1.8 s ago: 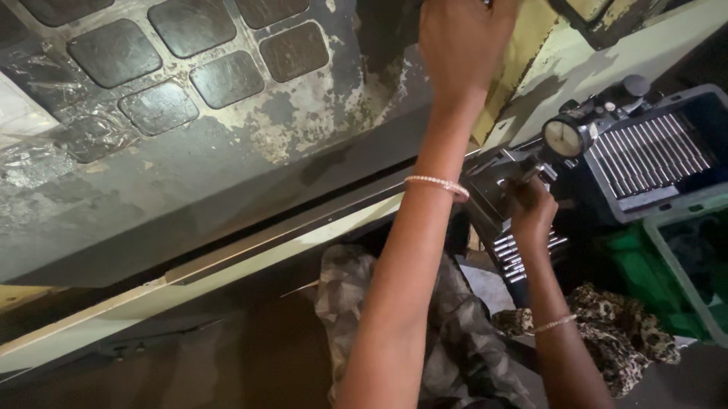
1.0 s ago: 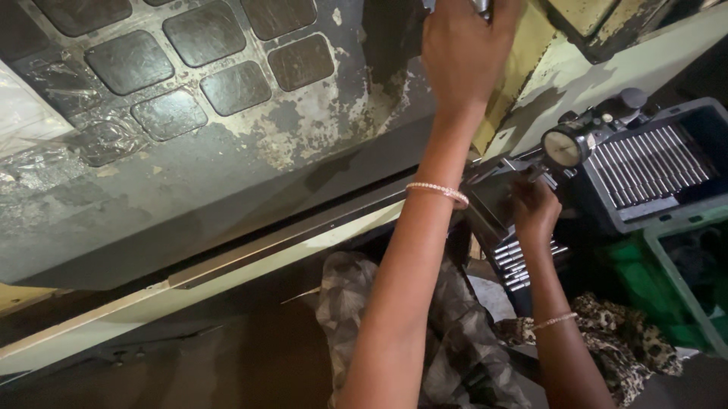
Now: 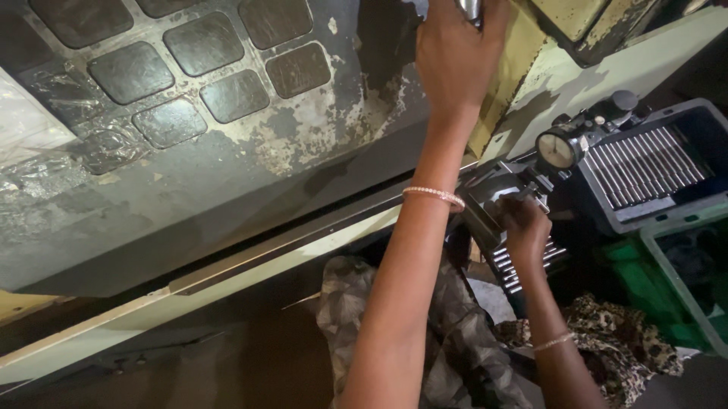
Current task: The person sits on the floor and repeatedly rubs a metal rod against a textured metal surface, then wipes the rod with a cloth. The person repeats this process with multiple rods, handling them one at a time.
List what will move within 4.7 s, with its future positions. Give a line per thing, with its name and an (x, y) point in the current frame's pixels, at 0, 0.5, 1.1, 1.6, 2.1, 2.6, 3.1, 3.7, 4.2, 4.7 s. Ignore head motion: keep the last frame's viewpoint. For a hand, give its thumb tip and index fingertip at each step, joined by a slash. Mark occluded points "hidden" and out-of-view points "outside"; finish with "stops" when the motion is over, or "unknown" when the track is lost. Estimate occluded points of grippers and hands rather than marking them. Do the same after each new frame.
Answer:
shiny metal rod: (538, 201) (543, 184) (543, 186) (539, 186) (515, 210) (490, 237) (463, 229) (457, 253) (453, 262) (454, 272)
flat notched metal snap gauge: hidden hidden hidden hidden hidden (466, 235) (451, 254) (445, 268) (443, 271) (447, 277)
dark flat metal gauge: hidden hidden hidden hidden hidden (425, 247) (422, 268) (417, 303) (412, 302) (410, 307)
left hand: outside outside outside (495, 37)/outside (449, 224)/(451, 214) (403, 226)/(422, 231) (431, 247)/(439, 250) (430, 255)/(445, 265) (430, 256)/(443, 255) (436, 259)/(449, 259)
right hand: (504, 211)/(506, 199) (510, 203)/(516, 184) (513, 206)/(514, 190) (537, 197)/(550, 191) (518, 222)/(521, 207) (481, 256)/(483, 241) (471, 243)/(468, 249) (482, 279)/(477, 266) (482, 293)/(472, 278) (480, 286)/(474, 300)

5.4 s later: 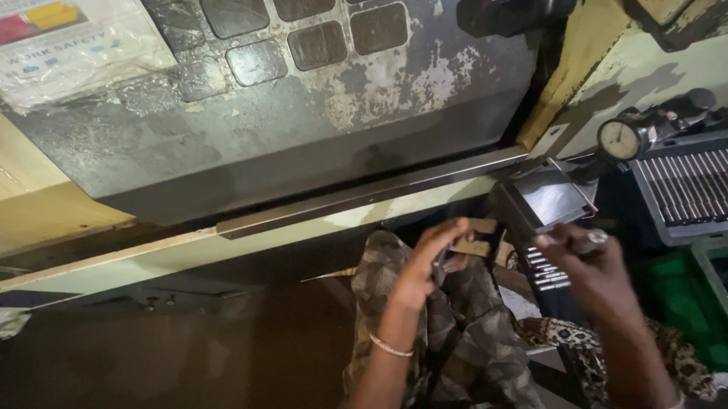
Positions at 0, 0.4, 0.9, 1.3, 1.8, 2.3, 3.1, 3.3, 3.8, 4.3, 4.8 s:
shiny metal rod: (589, 241) (472, 277) (539, 237) (517, 213) (482, 230) (495, 243) (507, 259) (579, 249) (488, 236) (467, 247) (565, 206)
flat notched metal snap gauge: (474, 237) (451, 205) (492, 242) (491, 240) (484, 235) (498, 249) (501, 246) (466, 233) (459, 229) (459, 240) hidden
dark flat metal gauge: (439, 268) (448, 249) (425, 253) (437, 262) (451, 273) (450, 276) (470, 288) (449, 271) (453, 256) hidden hidden
left hand: (465, 224)/(475, 240) (429, 205)/(449, 197) (405, 206)/(425, 229) (472, 227)/(491, 248) (466, 226)/(480, 236) (480, 227)/(492, 246) (484, 227)/(496, 242) (451, 217)/(462, 240) (425, 214)/(464, 214) (441, 196)/(455, 205) (459, 209)/(481, 201)
right hand: (544, 244)/(548, 256) (473, 286)/(466, 252) (517, 246)/(510, 247) (522, 235)/(518, 234) (499, 251)/(500, 241) (513, 262)/(498, 274) (496, 275)/(493, 266) (539, 239)/(542, 261) (481, 241)/(489, 229) (461, 264)/(472, 235) (558, 219)/(566, 211)

